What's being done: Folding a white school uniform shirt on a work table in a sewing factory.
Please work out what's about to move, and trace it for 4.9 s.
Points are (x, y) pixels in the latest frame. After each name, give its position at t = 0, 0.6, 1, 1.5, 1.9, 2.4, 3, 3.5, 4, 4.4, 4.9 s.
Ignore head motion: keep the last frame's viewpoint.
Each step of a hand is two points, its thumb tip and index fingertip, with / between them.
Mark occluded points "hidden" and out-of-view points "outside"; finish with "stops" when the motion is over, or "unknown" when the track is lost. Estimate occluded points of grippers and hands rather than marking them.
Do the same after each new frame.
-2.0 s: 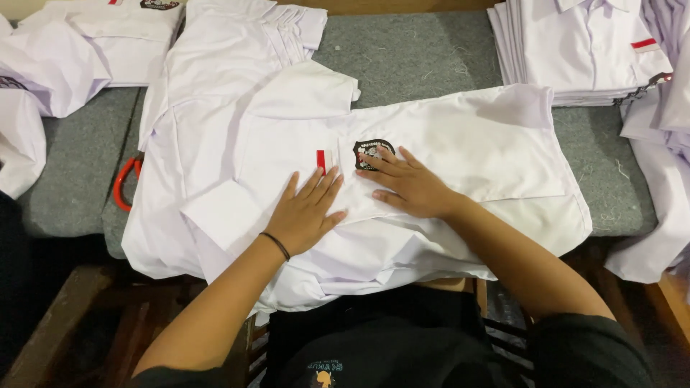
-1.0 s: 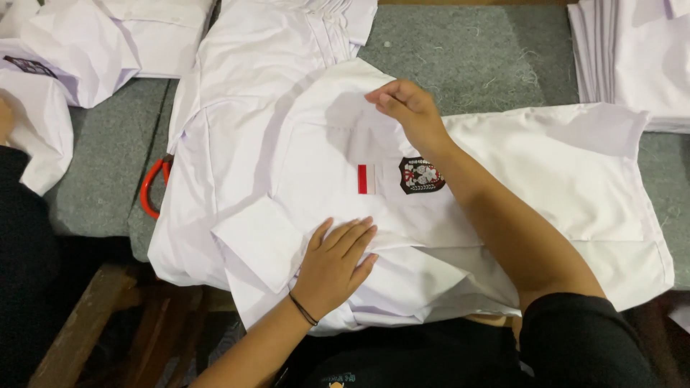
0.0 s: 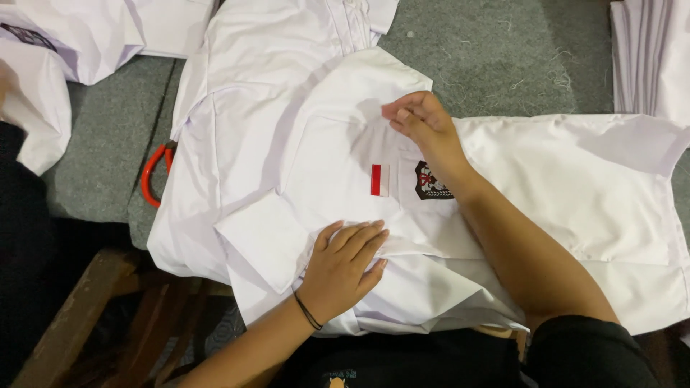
right hand: (402, 113)/(396, 109) (332, 85)/(327, 83) (338, 72)/(337, 66) (407, 218)/(414, 208) (391, 205)/(406, 200) (405, 195)/(408, 201) (427, 166)/(401, 153) (423, 168)/(431, 167) (441, 155)/(435, 156) (432, 161)/(430, 158) (449, 153)/(444, 152)

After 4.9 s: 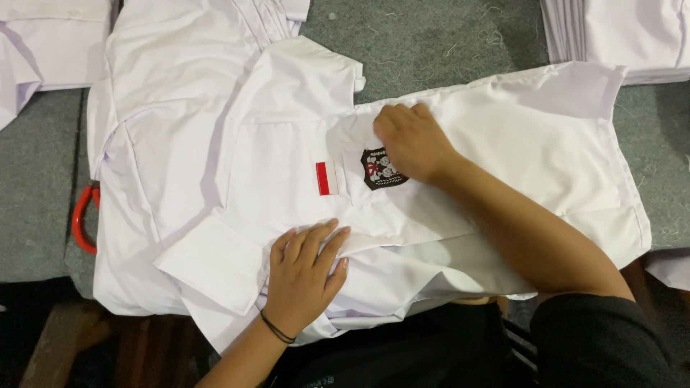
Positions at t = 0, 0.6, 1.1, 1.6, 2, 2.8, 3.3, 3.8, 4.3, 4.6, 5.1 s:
right hand: (392, 136)/(386, 135) (438, 171)/(446, 167) (442, 160)/(440, 170) (443, 89)/(451, 98) (432, 199)/(443, 188) (367, 150)/(365, 143) (388, 127)/(391, 127) (399, 114)/(403, 120) (371, 139)/(378, 147) (398, 117)/(398, 125) (387, 128)/(389, 136)

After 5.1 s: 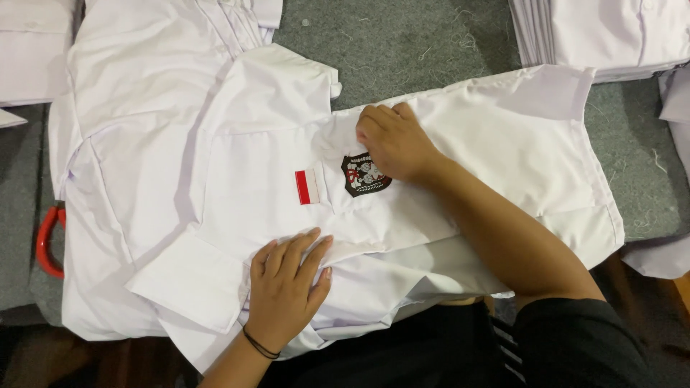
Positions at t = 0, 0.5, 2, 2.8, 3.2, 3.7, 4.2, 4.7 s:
left hand: (326, 266)/(329, 241) (328, 266)/(331, 238) (248, 82)/(247, 88) (245, 97)/(247, 93) (237, 96)/(242, 90) (236, 89)/(245, 96) stops
right hand: (366, 134)/(368, 142) (373, 129)/(379, 130) (332, 122)/(333, 114) (344, 105)/(345, 78) (356, 91)/(352, 77) (362, 82)/(363, 86) (393, 45)/(385, 62) (372, 62)/(374, 85)

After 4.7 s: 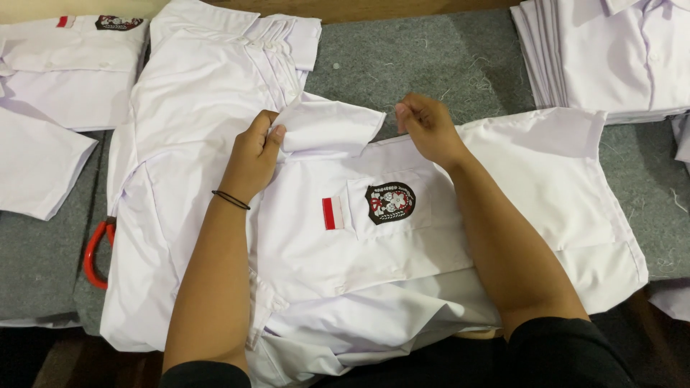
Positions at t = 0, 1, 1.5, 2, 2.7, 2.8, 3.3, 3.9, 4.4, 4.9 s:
left hand: (278, 126)/(284, 130) (386, 132)/(382, 125) (379, 126)/(376, 128) (376, 124)/(373, 132) (369, 120)/(369, 132) (370, 121)/(370, 131) (367, 127)/(367, 131) (363, 129)/(359, 138) (354, 117)/(367, 117) (340, 110)/(356, 92)
right hand: (397, 105)/(398, 125) (408, 95)/(411, 113) (390, 131)/(384, 115) (384, 110)/(378, 110) (381, 130)/(377, 140) (384, 126)/(378, 134) (378, 125)/(371, 121) (385, 134)/(386, 135) (421, 105)/(443, 66) (372, 121)/(362, 104)

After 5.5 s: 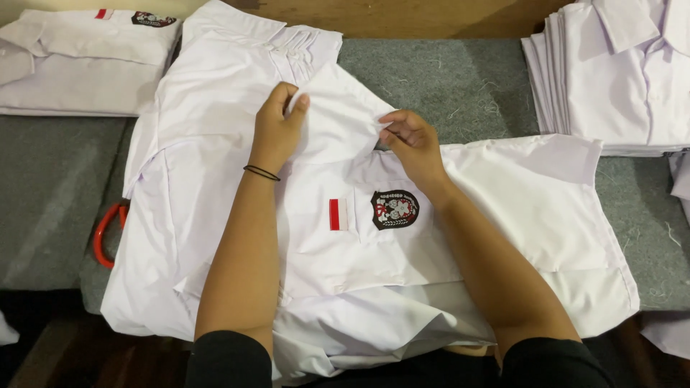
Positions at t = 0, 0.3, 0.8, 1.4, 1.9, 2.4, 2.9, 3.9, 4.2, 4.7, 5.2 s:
left hand: (302, 96)/(302, 101) (294, 93)/(290, 92) (290, 115)/(286, 116) (277, 130)/(266, 133) (259, 150)/(254, 148) (307, 76)/(302, 86) (327, 78)/(310, 67) (319, 71)/(317, 61) (307, 84)/(304, 53) (265, 157)/(254, 155) (256, 165)/(241, 157)
right hand: (380, 132)/(380, 121) (366, 146)/(358, 126) (373, 141)/(369, 108) (365, 146)/(368, 109) (370, 137)/(364, 117) (372, 113)/(377, 112) (376, 112)/(385, 117) (381, 110)/(383, 108) (385, 110)/(385, 106) (380, 116)/(384, 109) (367, 136)/(376, 130)

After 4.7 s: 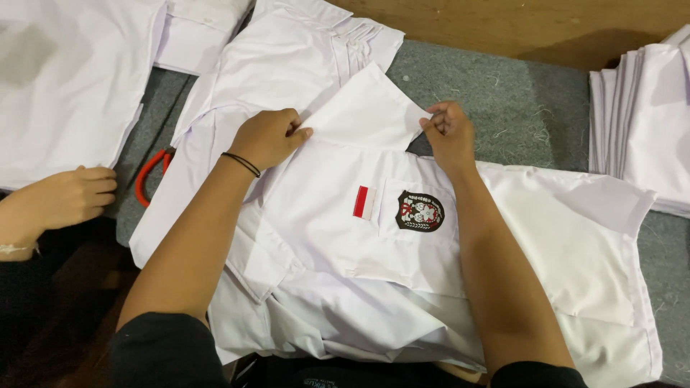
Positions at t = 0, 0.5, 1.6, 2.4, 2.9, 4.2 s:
white school uniform shirt with badge: (415, 246) (413, 247) (402, 260) (408, 269) stops
left hand: (306, 134)/(296, 130) (297, 140)/(284, 130) (264, 210)/(255, 205) (346, 251)/(342, 210) (348, 291)/(353, 240) (418, 214)/(402, 156)
right hand: (425, 120)/(431, 113) (408, 136)/(418, 132) (413, 165)/(426, 154) (364, 257)/(372, 214) (443, 289)/(442, 266) (450, 133)/(453, 130)

